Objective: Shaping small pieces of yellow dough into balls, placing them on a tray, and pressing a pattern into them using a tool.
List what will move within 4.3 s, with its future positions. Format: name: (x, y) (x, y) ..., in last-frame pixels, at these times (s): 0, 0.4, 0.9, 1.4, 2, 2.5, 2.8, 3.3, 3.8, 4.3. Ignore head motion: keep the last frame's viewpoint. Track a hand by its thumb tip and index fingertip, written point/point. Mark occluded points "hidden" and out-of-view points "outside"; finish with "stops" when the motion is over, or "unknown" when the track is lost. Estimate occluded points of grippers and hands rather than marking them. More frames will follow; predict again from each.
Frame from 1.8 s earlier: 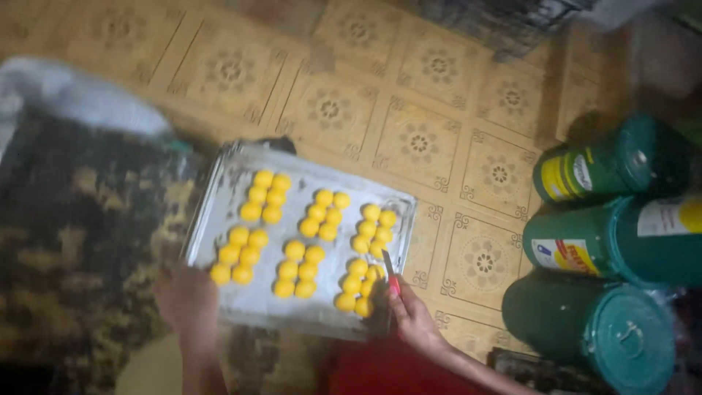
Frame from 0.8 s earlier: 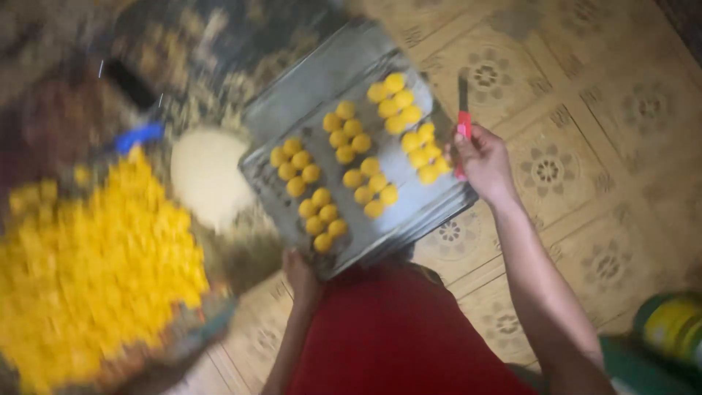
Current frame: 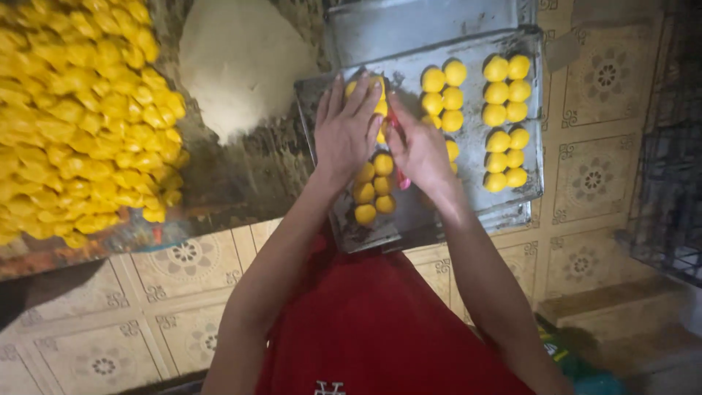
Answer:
red-handled utility knife: (395, 129) (408, 189) (388, 142) (385, 147) (371, 155) (371, 155) (364, 153) (362, 174) (421, 218) (411, 242)
left hand: (380, 117)/(379, 87) (385, 130)/(381, 101) (376, 126)/(374, 96) (371, 115)/(369, 89) (358, 123)/(354, 99) (356, 125)/(351, 98) (356, 133)/(349, 107) (346, 123)/(343, 102) (365, 179)/(363, 153) (396, 206)/(398, 185)
right hand: (392, 133)/(390, 100) (402, 178)/(391, 143) (388, 148)/(382, 115) (380, 139)/(374, 102) (368, 146)/(364, 109) (367, 150)/(365, 112) (360, 151)/(356, 115) (358, 161)/(352, 124) (412, 231)/(414, 212) (405, 239)/(401, 208)

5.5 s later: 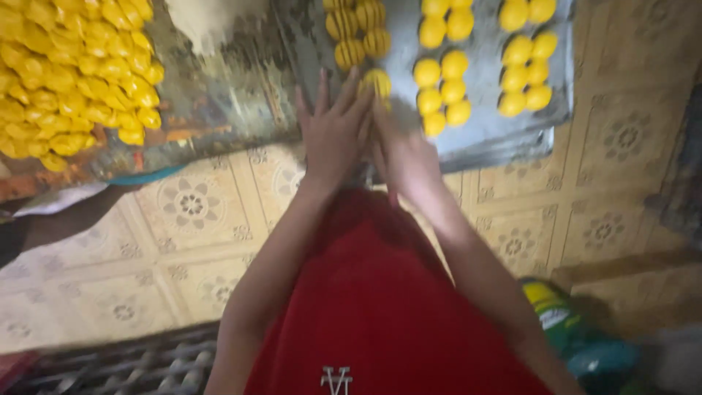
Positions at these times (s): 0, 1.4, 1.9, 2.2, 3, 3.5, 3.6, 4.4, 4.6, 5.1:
red-handled utility knife: (382, 154) (372, 175) (367, 155) (366, 174) (506, 7) (511, 78) (517, 48) (489, 8) (473, 15) (458, 27)
left hand: (372, 111)/(373, 84) (357, 127)/(355, 98) (352, 131)/(351, 101) (356, 141)/(353, 115) outside outside outside outside outside outside
right hand: (373, 138)/(373, 96) (363, 158)/(362, 122) (356, 142)/(354, 105) (361, 173)/(359, 134) outside (501, 55)/(491, 11) (507, 34)/outside outside (471, 25)/outside (456, 23)/outside

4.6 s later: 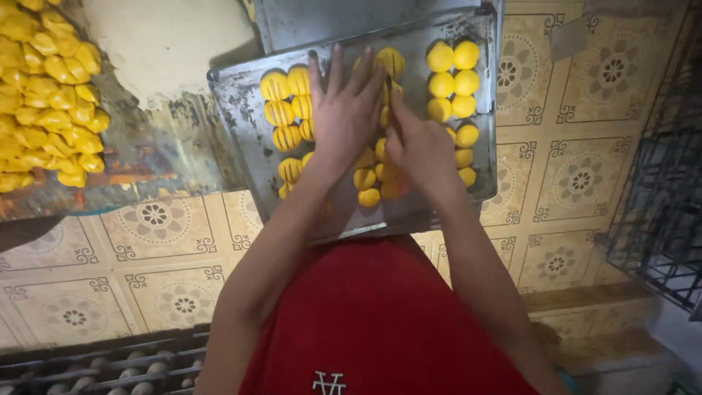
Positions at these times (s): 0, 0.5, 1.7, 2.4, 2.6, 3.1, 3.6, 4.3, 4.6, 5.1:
red-handled utility knife: (394, 123) (380, 132) (376, 151) (424, 209) (415, 205) (425, 268) (407, 227) (403, 234) (397, 236) (404, 279)
left hand: (384, 98)/(385, 68) (371, 100)/(372, 73) (358, 110)/(360, 83) (378, 164)/(378, 140) (403, 185)/(402, 160) (403, 203)/(401, 179) (398, 207)/(397, 186) (392, 207)/(392, 187) (386, 209)/(381, 182) (380, 212)/(376, 187)
right hand: (391, 132)/(394, 90) (378, 129)/(381, 85) (370, 145)/(372, 105) (417, 213)/(420, 183) (412, 206)/(410, 174) (417, 264)/(411, 231) (402, 228)/(400, 197) (398, 236)/(396, 203) (392, 232)/(391, 196) (395, 274)/(389, 239)

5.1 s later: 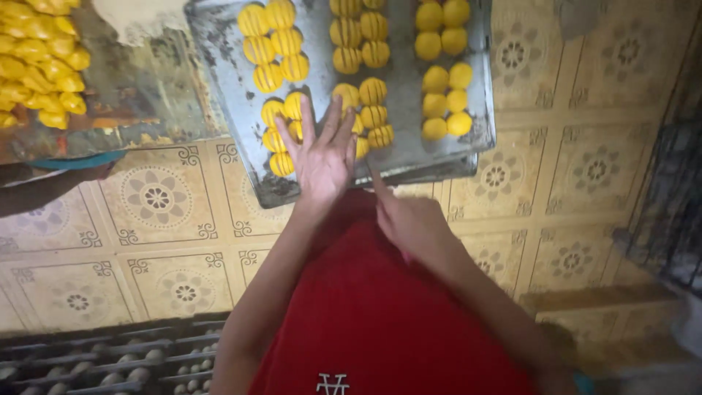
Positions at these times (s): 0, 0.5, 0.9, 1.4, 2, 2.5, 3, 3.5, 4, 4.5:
red-handled utility knife: (384, 206) (365, 164) (367, 170) (388, 211) (492, 54) (492, 24) (485, 13) (506, 46) (471, 23) (456, 40)
left hand: (356, 130)/(353, 105) (351, 129)/(347, 104) (350, 134)/(346, 106) (354, 142)/(350, 114) (450, 20)/outside outside outside outside (459, 2)/outside outside
right hand: (373, 200)/(367, 163) (360, 159)/(357, 122) (363, 161)/(359, 124) (382, 205)/(374, 171) (484, 52)/(503, 7) (485, 29)/outside outside (493, 37)/outside (464, 22)/outside (447, 31)/outside

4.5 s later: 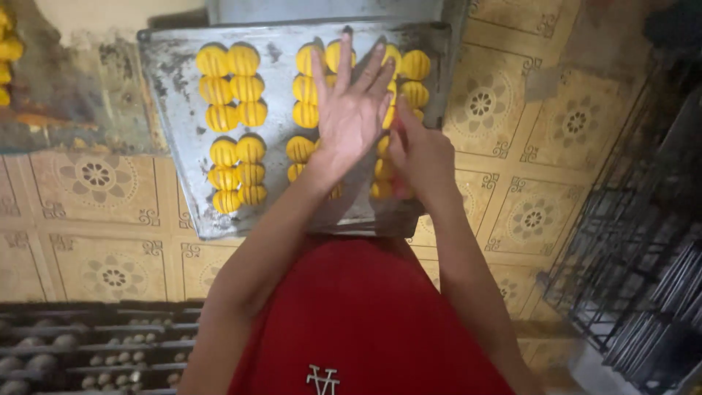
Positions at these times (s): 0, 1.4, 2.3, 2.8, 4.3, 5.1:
red-handled utility knife: (399, 137) (382, 138) (426, 223) (432, 223) (397, 199) (396, 215)
left hand: (394, 91)/(393, 58) (376, 91)/(376, 60) (415, 177)/(418, 152) (416, 190)/(419, 163) (401, 188)/(398, 159) (394, 196)/(391, 164)
right hand: (393, 128)/(397, 91) (376, 135)/(379, 96) (415, 214)/(414, 183) (418, 217)/(419, 183) (398, 200)/(401, 171) (393, 216)/(393, 183)

